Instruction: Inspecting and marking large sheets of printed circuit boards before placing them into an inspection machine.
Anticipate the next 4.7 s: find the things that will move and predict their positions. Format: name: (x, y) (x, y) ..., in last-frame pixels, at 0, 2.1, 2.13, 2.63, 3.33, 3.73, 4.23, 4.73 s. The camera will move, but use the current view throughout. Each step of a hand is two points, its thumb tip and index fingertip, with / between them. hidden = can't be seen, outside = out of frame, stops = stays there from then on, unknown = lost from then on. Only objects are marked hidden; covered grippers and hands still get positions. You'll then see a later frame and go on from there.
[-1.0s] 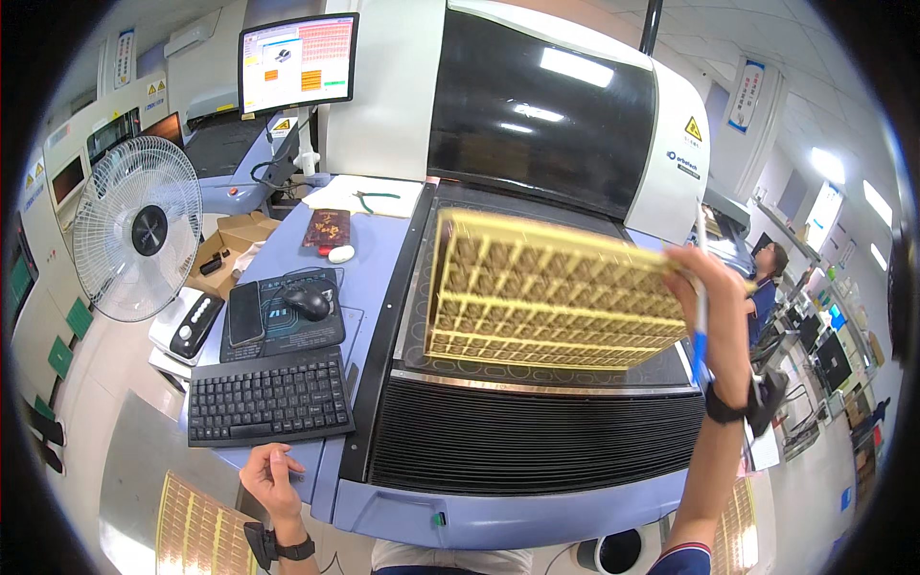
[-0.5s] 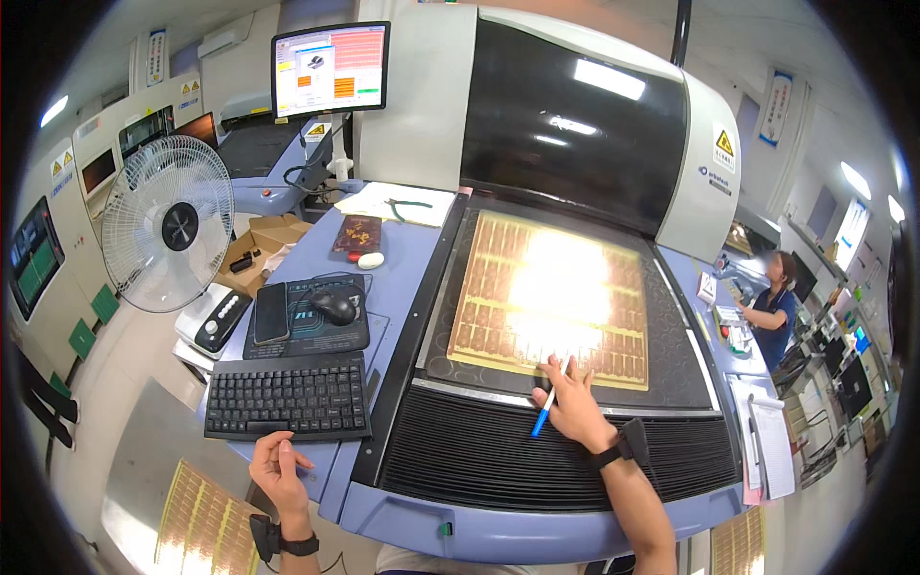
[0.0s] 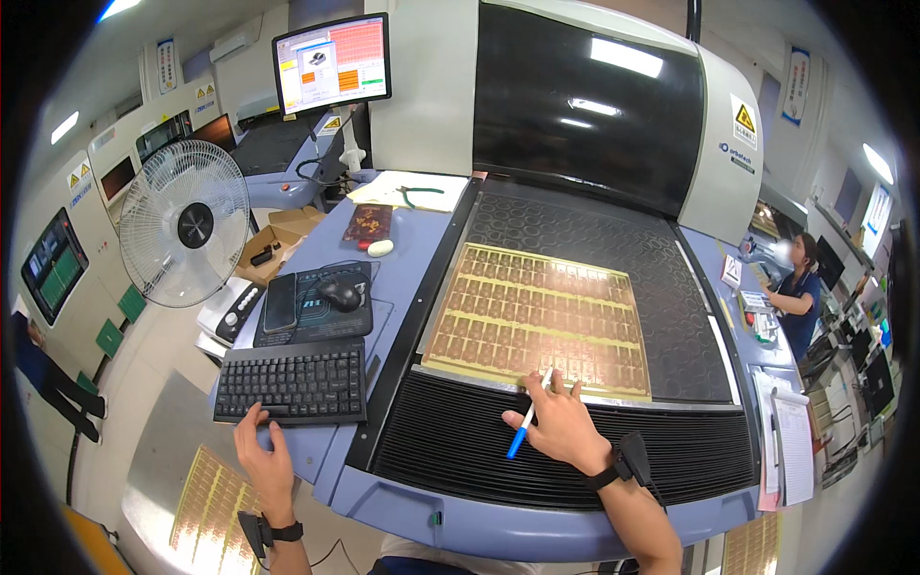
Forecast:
white pen with blue cap: (529, 415) (569, 454) (567, 455) (561, 458) stops
left hand: (268, 425)/(257, 408) (535, 437)/(533, 429) (534, 438)/(531, 430) (525, 443)/(517, 440) (523, 436)/(519, 431) stops
right hand: (507, 414)/(531, 376) (549, 437)/(549, 432) (547, 438)/(547, 433) (544, 444)/(541, 438) stops

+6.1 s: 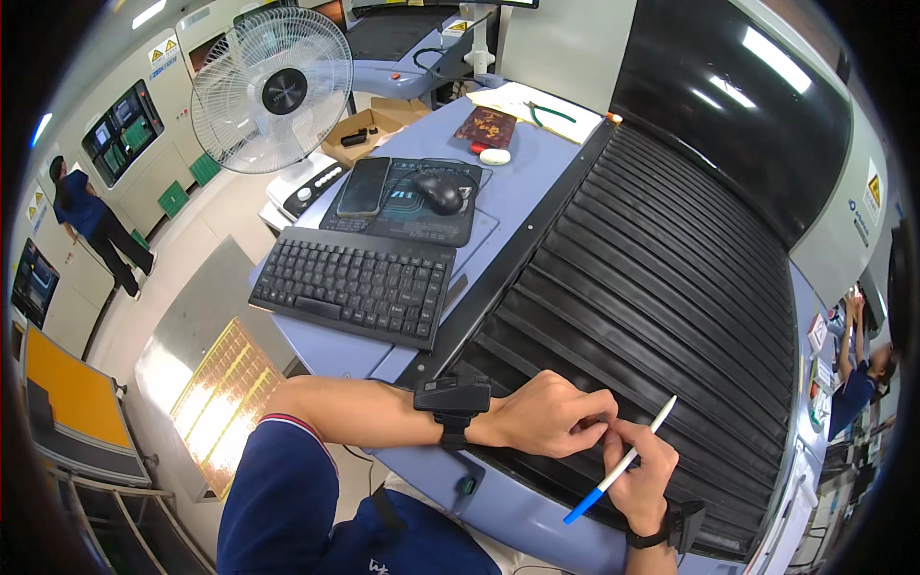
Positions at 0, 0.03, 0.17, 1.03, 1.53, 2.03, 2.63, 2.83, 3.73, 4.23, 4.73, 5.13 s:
copper and yellow circuit board sheet: hidden hidden hidden hidden hidden hidden (681, 192) (681, 192) (808, 268) (672, 302) (656, 300) (667, 305)
white pen with blue cap: (621, 460) (621, 461) (621, 462) (621, 457) (623, 455) (621, 456) (673, 433) (709, 416) (780, 445) (692, 425) (635, 418) (631, 418)
left hand: (601, 427)/(603, 416) (600, 427)/(603, 417) (600, 429)/(601, 420) (603, 418)/(607, 406) (604, 418)/(605, 405) (604, 416)/(607, 402) (594, 361)/(600, 316) (563, 316)/(555, 245) (607, 409)/(636, 340) (572, 362)/(574, 303) (554, 344)/(541, 294) (389, 301)/(367, 255)
right hand: (610, 435)/(614, 424) (610, 435)/(614, 424) (610, 434)/(615, 425) (610, 428)/(615, 415) (610, 427)/(617, 414) (610, 426)/(616, 413) (668, 402)/(671, 386) (707, 387)/(710, 373) (785, 397)/(777, 386) (683, 396)/(689, 378) (627, 400)/(647, 387) (627, 401)/(649, 386)

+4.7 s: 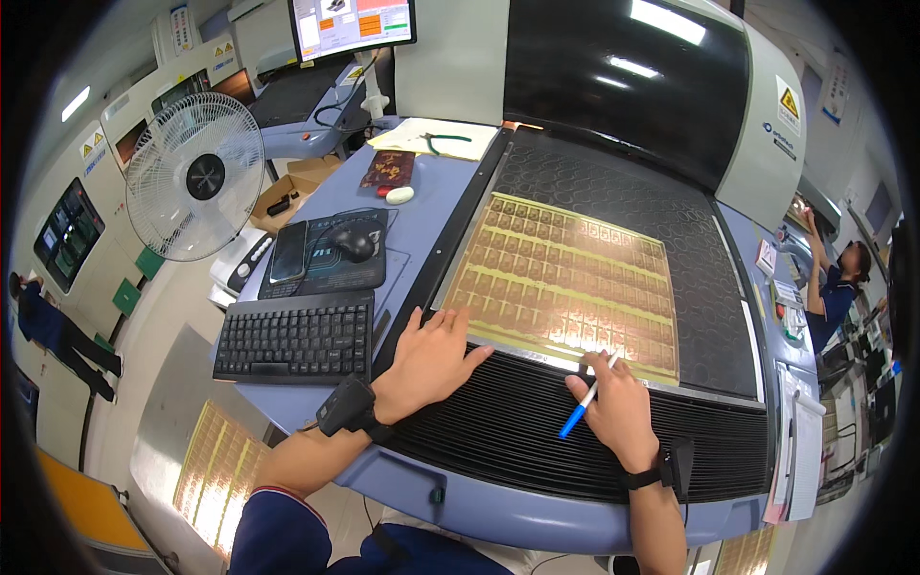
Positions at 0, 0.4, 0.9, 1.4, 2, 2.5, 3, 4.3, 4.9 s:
copper and yellow circuit board sheet: (566, 283) (581, 285) (583, 286) (594, 233) (594, 233) hidden hidden hidden hidden
white pen with blue cap: (588, 397) (585, 398) (583, 400) (563, 426) stops
left hand: (486, 351)/(464, 310) (326, 349)/(300, 315) (268, 344)/(248, 332) (519, 395)/(527, 380) (527, 411)/(532, 396) (526, 405)/(531, 392) (526, 408)/(532, 393) (526, 406)/(529, 390) (527, 405)/(537, 386)
right hand: (573, 382)/(591, 365) (575, 383)/(594, 363) (571, 386)/(589, 367) (541, 421)/(546, 391) (534, 432)/(533, 404) stops

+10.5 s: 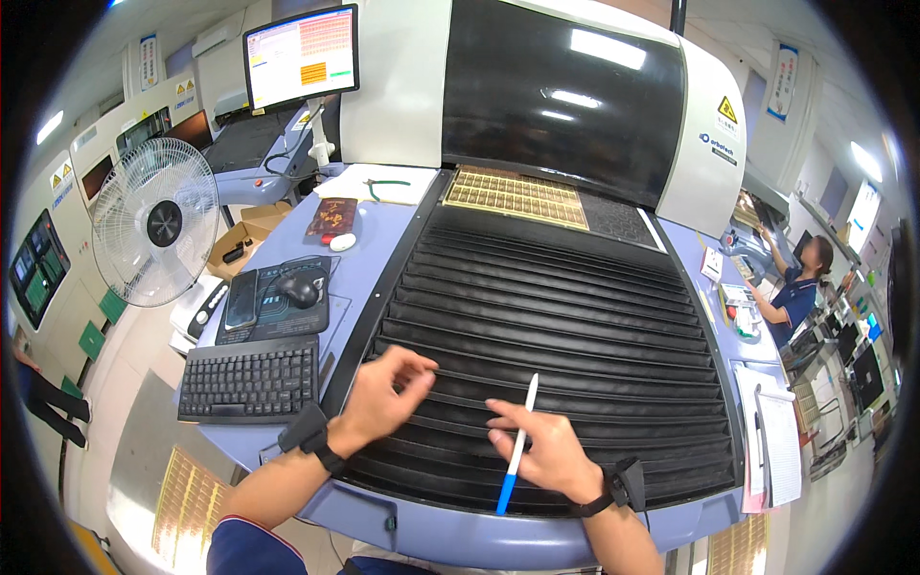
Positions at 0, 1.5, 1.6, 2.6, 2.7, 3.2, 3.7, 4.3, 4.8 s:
copper and yellow circuit board sheet: (517, 197) (374, 408) (356, 410) (401, 419) (399, 420) (398, 420) (394, 422) (130, 473) (201, 528)
white pen with blue cap: (517, 444) (570, 560) (593, 563) (564, 505) (562, 508) (570, 502) (597, 507) (615, 507) (618, 502)
left hand: (430, 380)/(426, 365) (323, 485)/(298, 435) (297, 492)/(275, 444) (258, 484)/(249, 442) (258, 485)/(246, 442) (258, 479)/(239, 438) (262, 482)/(247, 440) (158, 573)/(157, 562) outside
right hand: (494, 438)/(492, 403) (535, 553)/(557, 498) (575, 569)/(584, 506) (522, 485)/(523, 485) (521, 486)/(523, 488) (521, 493)/(523, 495) (549, 489)/(549, 492) (575, 488)/(574, 493) (585, 482)/(579, 488)

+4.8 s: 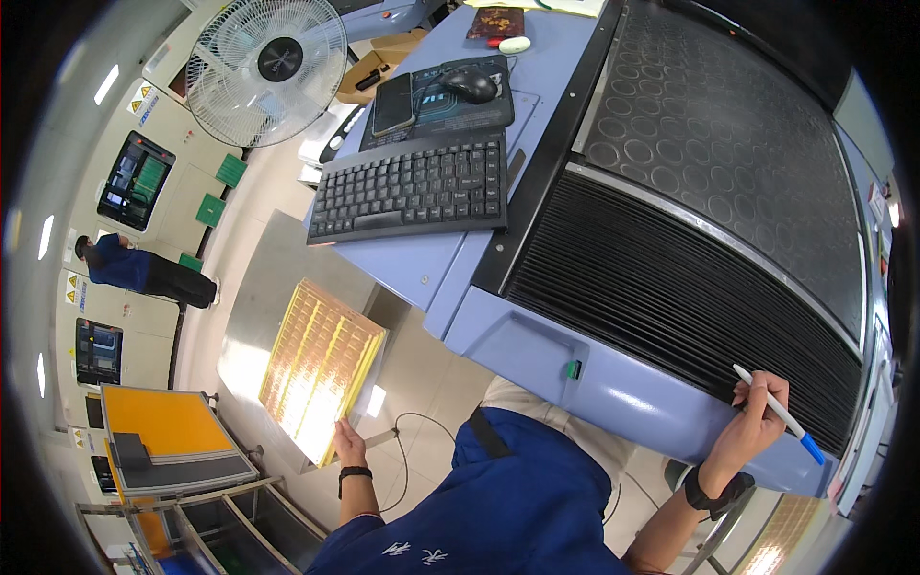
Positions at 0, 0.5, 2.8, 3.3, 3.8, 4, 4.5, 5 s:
copper and yellow circuit board sheet: (783, 535) (783, 535) hidden hidden hidden (886, 251) (848, 338) (782, 321)
white pen with blue cap: (779, 413) (798, 499) hidden hidden (777, 507) (783, 495) (761, 537) (770, 539)
left hand: (332, 419)/(335, 415) (331, 421)/(336, 415) (339, 199)/(363, 204) (383, 214)/(395, 219) (377, 215)/(391, 217) (383, 211)/(399, 211) (379, 233)/(396, 236) (381, 233)/(398, 238)
right hand: (760, 375)/(752, 380) (801, 482)/(801, 465) unknown

